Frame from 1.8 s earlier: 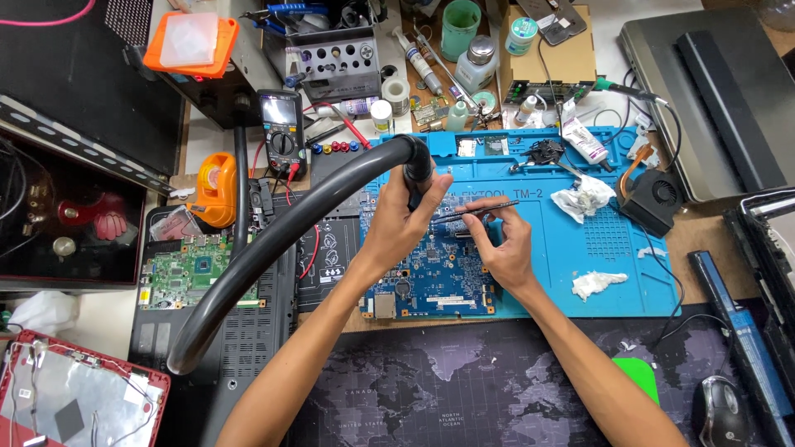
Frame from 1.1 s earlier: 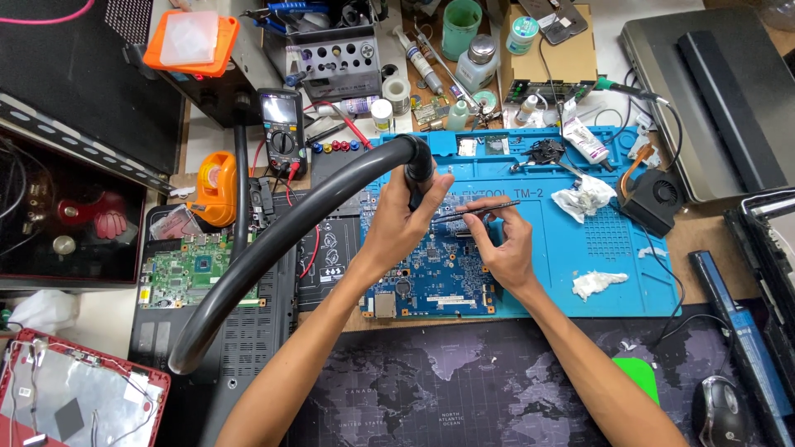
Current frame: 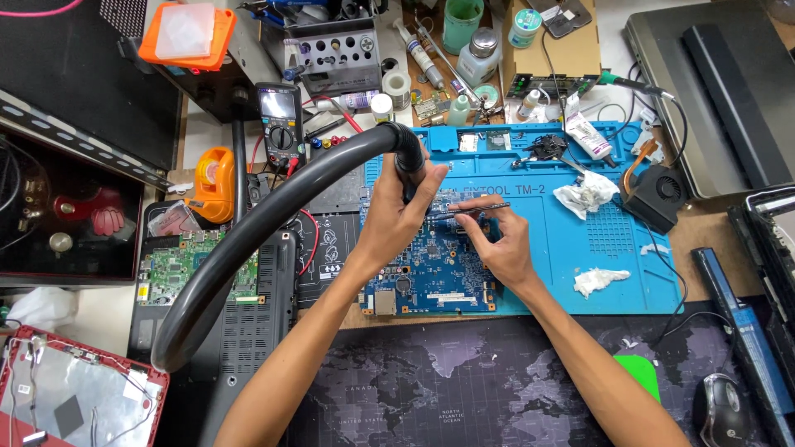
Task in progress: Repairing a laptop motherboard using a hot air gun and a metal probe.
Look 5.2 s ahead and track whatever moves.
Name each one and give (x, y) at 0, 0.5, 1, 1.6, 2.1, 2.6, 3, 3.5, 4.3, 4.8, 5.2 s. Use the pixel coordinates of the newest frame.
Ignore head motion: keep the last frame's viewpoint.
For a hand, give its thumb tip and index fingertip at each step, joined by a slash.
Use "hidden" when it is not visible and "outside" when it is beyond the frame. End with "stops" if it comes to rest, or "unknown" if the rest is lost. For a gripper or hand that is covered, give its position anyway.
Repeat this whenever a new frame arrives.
black hot air gun with hose: (410, 159) (411, 159) (409, 159) (409, 160) (406, 160) (442, 110) (455, 101) (410, 121) (390, 167) (405, 167) (407, 166)
metal tweezers: (470, 211) (470, 211) (470, 211) (471, 211) (486, 201) (519, 155) (519, 152) (513, 158) (468, 213) stops
left hand: (441, 172)/(433, 161) (440, 169)/(432, 160) (442, 170)/(434, 161) (441, 172)/(433, 161) (440, 170)/(432, 158) (474, 111)/(466, 101) (485, 97)/(474, 83) (438, 113)/(430, 104) (425, 176)/(417, 164) (437, 176)/(429, 165) (438, 175)/(430, 165)
right hand: (459, 214)/(457, 206) (459, 213)/(458, 206) (460, 214)/(459, 207) (462, 213)/(459, 208) (475, 206)/(474, 198) (506, 158)/(508, 151) (503, 157)/(504, 149) (503, 160)/(503, 152) (455, 216)/(454, 208) stops

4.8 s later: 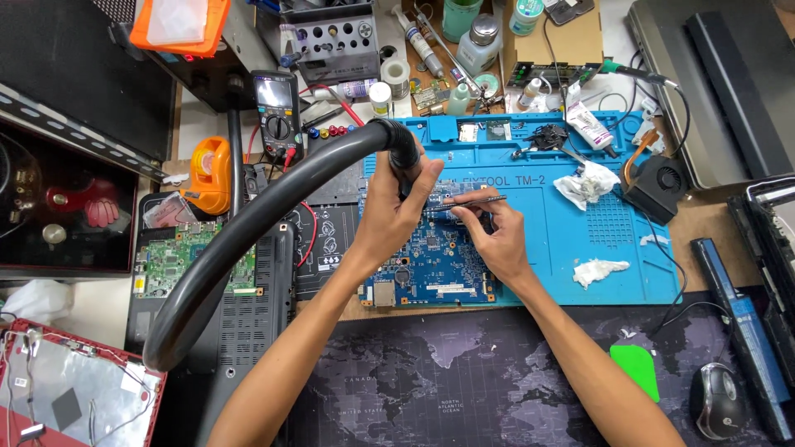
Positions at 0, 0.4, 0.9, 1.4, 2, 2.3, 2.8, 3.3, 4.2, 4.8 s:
black hot air gun with hose: (404, 155) (406, 154) (404, 154) (403, 155) (401, 154) (395, 151) (375, 147) (373, 148) (376, 146) (392, 150)
metal tweezers: (466, 204) (465, 204) (466, 204) (465, 205) (465, 204) (466, 204) (466, 203) (481, 195) (476, 184) (459, 182)
left hand: (437, 165)/(429, 153) (438, 163)/(430, 153) (437, 163)/(429, 153) (435, 164)/(428, 155) (434, 165)/(426, 153) (428, 158)/(420, 147) (411, 152)/(400, 139) (408, 148)/(398, 139) (414, 150)/(404, 141) (427, 160)/(417, 150)
right hand: (453, 207)/(451, 199) (452, 207)/(450, 201) (454, 208)/(451, 202) (453, 208)/(451, 200) (452, 208)/(450, 200) (454, 209)/(452, 201) (455, 207)/(453, 200) (478, 199)/(478, 191) (466, 186)/(470, 180) (449, 184)/(453, 177)

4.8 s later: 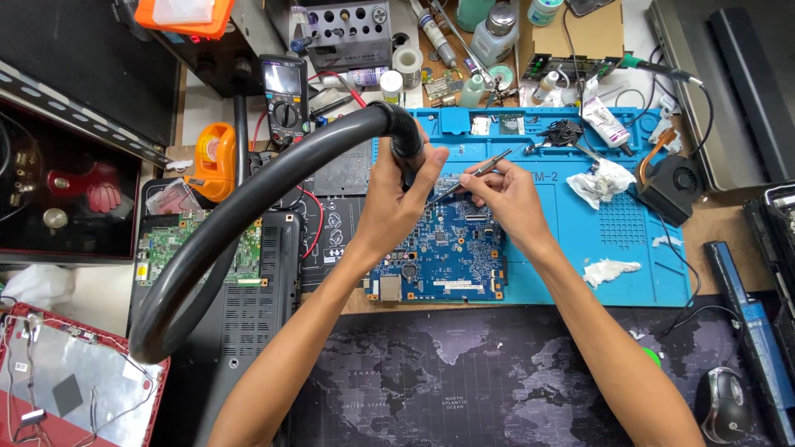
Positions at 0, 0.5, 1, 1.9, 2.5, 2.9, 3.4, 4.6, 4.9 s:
metal tweezers: (471, 176) (477, 176) (484, 199) (479, 200) stops
right hand: (460, 179)/(464, 171) (468, 180)/(474, 174) (472, 203)/(475, 194) (468, 205)/(470, 198) (469, 202)/(469, 196) (470, 201)/(469, 196) (468, 203)/(471, 197) stops

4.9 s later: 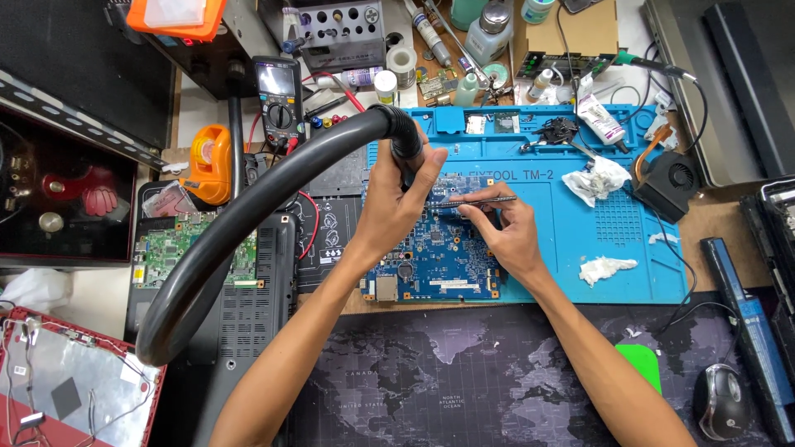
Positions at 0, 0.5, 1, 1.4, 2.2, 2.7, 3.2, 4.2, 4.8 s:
black hot air gun with hose: (406, 143) (406, 143) (408, 142) (408, 142) (406, 142) (407, 143) (408, 142) (424, 135) (406, 137)
metal tweezers: (475, 202) (475, 202) (475, 201) (475, 200) (476, 200) (476, 200) (476, 200) (487, 192) (484, 194)
left hand: (440, 155)/(432, 143) (441, 154)/(433, 142) (441, 153)/(434, 141) (441, 153)/(433, 141) (441, 154)/(433, 143) (442, 154)/(434, 143) (441, 154)/(433, 143) (457, 146)/(450, 134) (442, 151)/(433, 137)
right hand: (460, 207)/(462, 201) (458, 206)/(461, 199) (461, 205)/(465, 199) (462, 204)/(466, 197) (459, 204)/(463, 199) (462, 204)/(465, 198) (460, 204)/(464, 198) (475, 197)/(480, 190) (475, 198)/(478, 192)

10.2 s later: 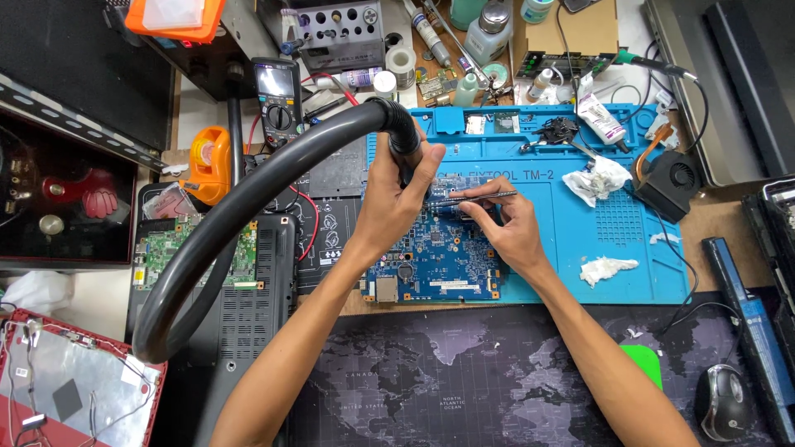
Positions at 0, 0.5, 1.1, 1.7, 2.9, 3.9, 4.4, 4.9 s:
black hot air gun with hose: (404, 138) (403, 138) (403, 138) (404, 138) (368, 180) (377, 196) (339, 164) (265, 147)
metal tweezers: (475, 197) (473, 197) (473, 198) (476, 199) (507, 226) stops
left hand: (440, 151)/(431, 139) (440, 151)/(431, 140) (438, 152)/(429, 139) (439, 152)/(431, 141) (356, 148)/(368, 142) (382, 223)/(362, 170) (327, 274)/(337, 240) (218, 219)/(182, 190)
right hand: (460, 204)/(463, 196) (460, 202)/(461, 196) (461, 203)/(464, 198) (462, 204)/(465, 199) (510, 211)/(512, 195) (394, 192)/(368, 199) (334, 172)/(325, 177) (239, 246)/(236, 230)

